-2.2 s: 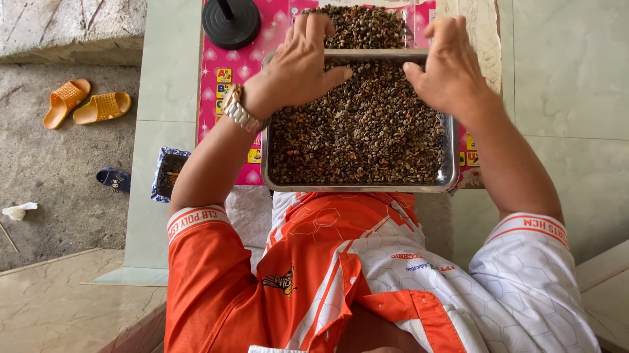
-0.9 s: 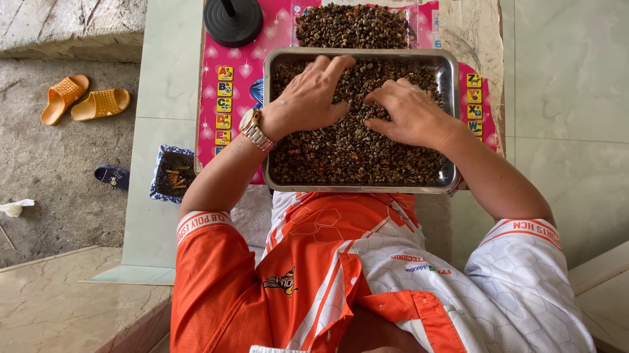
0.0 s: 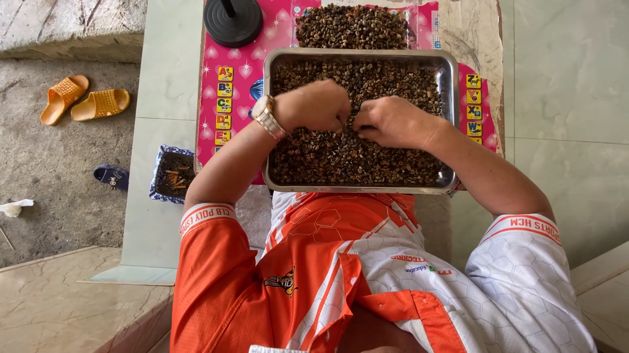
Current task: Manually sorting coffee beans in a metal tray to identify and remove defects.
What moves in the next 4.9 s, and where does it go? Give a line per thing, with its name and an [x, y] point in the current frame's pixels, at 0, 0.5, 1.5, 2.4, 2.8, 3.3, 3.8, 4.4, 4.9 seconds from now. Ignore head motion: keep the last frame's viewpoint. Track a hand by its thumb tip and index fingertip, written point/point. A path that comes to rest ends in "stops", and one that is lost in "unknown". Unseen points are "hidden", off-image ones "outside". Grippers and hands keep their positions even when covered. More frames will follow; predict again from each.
left hand: [341, 126]/[340, 127] [336, 104]/[342, 109] [339, 118]/[336, 116] [334, 123]/[332, 115] [333, 104]/[334, 107] [337, 97]/[341, 98] [336, 128]/[336, 111] stops
right hand: [359, 132]/[359, 130] [355, 111]/[353, 110] [359, 128]/[364, 122] [365, 95]/[371, 106] [362, 127]/[363, 118] [357, 108]/[366, 109] [360, 117]/[368, 114] [357, 130]/[366, 117] [355, 131]/[365, 116]

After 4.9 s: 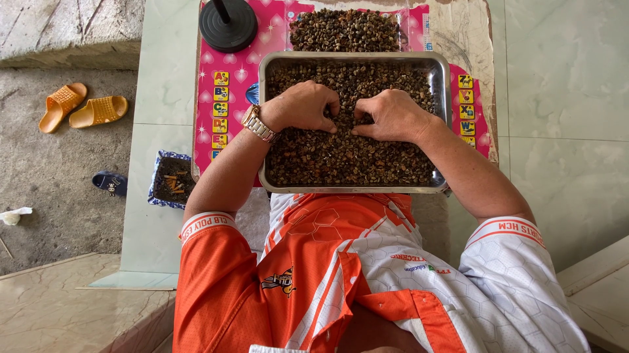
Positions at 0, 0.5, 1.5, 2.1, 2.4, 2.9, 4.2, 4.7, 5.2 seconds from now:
left hand: [333, 131]/[332, 115] [327, 143]/[328, 129] [343, 120]/[340, 120] [335, 141]/[336, 125] [332, 134]/[328, 131] [334, 144]/[331, 135] [335, 138]/[338, 130] [336, 108]/[334, 117] [333, 142]/[338, 131]
right hand: [353, 134]/[362, 119] [351, 141]/[356, 117] [352, 124]/[355, 117] [354, 119]/[363, 122] [367, 111]/[378, 117] [352, 142]/[353, 129] [354, 136]/[358, 127] [357, 109]/[363, 117] [367, 105]/[371, 113]

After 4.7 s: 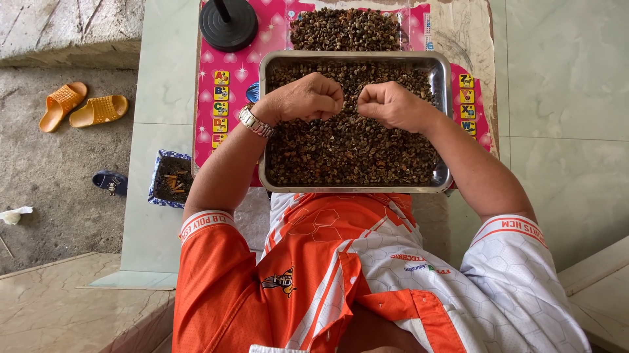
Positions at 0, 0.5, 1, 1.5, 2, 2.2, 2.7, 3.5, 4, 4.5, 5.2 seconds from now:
left hand: [336, 107]/[335, 116] [334, 141]/[338, 130] [349, 104]/[344, 108] [342, 112]/[346, 111] [333, 126]/[330, 121] [331, 117]/[326, 118] [332, 128]/[330, 125] [335, 110]/[338, 102] [333, 117]/[327, 111] [334, 129]/[325, 116] [329, 115]/[321, 110]
right hand: [358, 108]/[364, 116] [367, 104]/[371, 112] [356, 135]/[356, 119] [358, 127]/[363, 122] [357, 114]/[366, 113] [357, 113]/[367, 112] [356, 118]/[373, 114] [359, 113]/[357, 104] [356, 127]/[363, 115] [350, 121]/[357, 107] [351, 112]/[360, 110]

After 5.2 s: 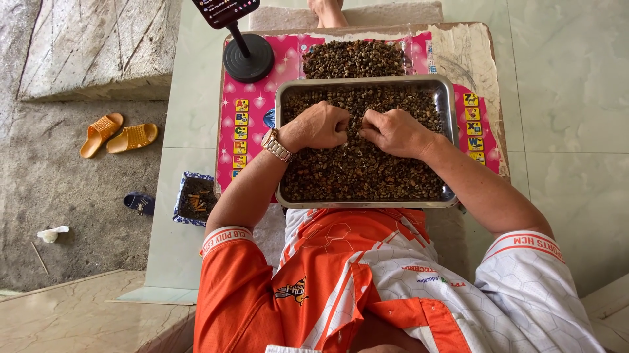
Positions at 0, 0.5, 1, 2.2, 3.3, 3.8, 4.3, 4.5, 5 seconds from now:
left hand: [340, 135]/[332, 131] [348, 138]/[330, 131] [349, 138]/[331, 132] [336, 131]/[345, 129] [343, 142]/[339, 141] [343, 143]/[340, 141] [340, 131]/[340, 131] [348, 137]/[349, 129] [348, 162]/[338, 147]
right hand: [361, 133]/[370, 130] [359, 134]/[388, 139] [358, 150]/[367, 135] [376, 118]/[377, 121] [360, 147]/[365, 143] [361, 145]/[368, 142] [360, 135]/[369, 134] [366, 122]/[370, 130] [369, 116]/[371, 130]

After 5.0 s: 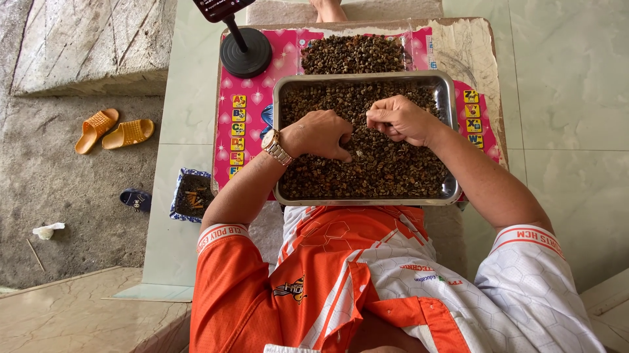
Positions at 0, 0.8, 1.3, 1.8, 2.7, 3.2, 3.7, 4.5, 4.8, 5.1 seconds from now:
left hand: [348, 159]/[338, 143] [340, 126]/[345, 130] [351, 134]/[352, 133] [354, 141]/[351, 135] [353, 145]/[350, 138] stops
right hand: [370, 112]/[372, 127] [363, 146]/[367, 142] [361, 129]/[369, 130] [362, 134]/[371, 134] stops

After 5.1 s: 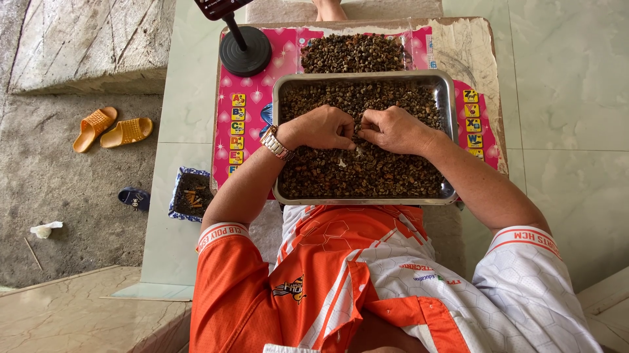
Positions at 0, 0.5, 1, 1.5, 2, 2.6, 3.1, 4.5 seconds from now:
left hand: [354, 147]/[350, 140] [353, 147]/[349, 140] [343, 154]/[345, 140] [342, 144]/[339, 143] [342, 143]/[339, 143] [342, 144]/[338, 142] [337, 131]/[342, 129] [337, 138]/[343, 139]
right hand: [362, 134]/[370, 134] [361, 134]/[371, 134] [360, 133]/[369, 130] [363, 143]/[366, 131] [364, 143]/[366, 135] [364, 140]/[368, 136] [360, 137]/[368, 132] [359, 137]/[361, 124]

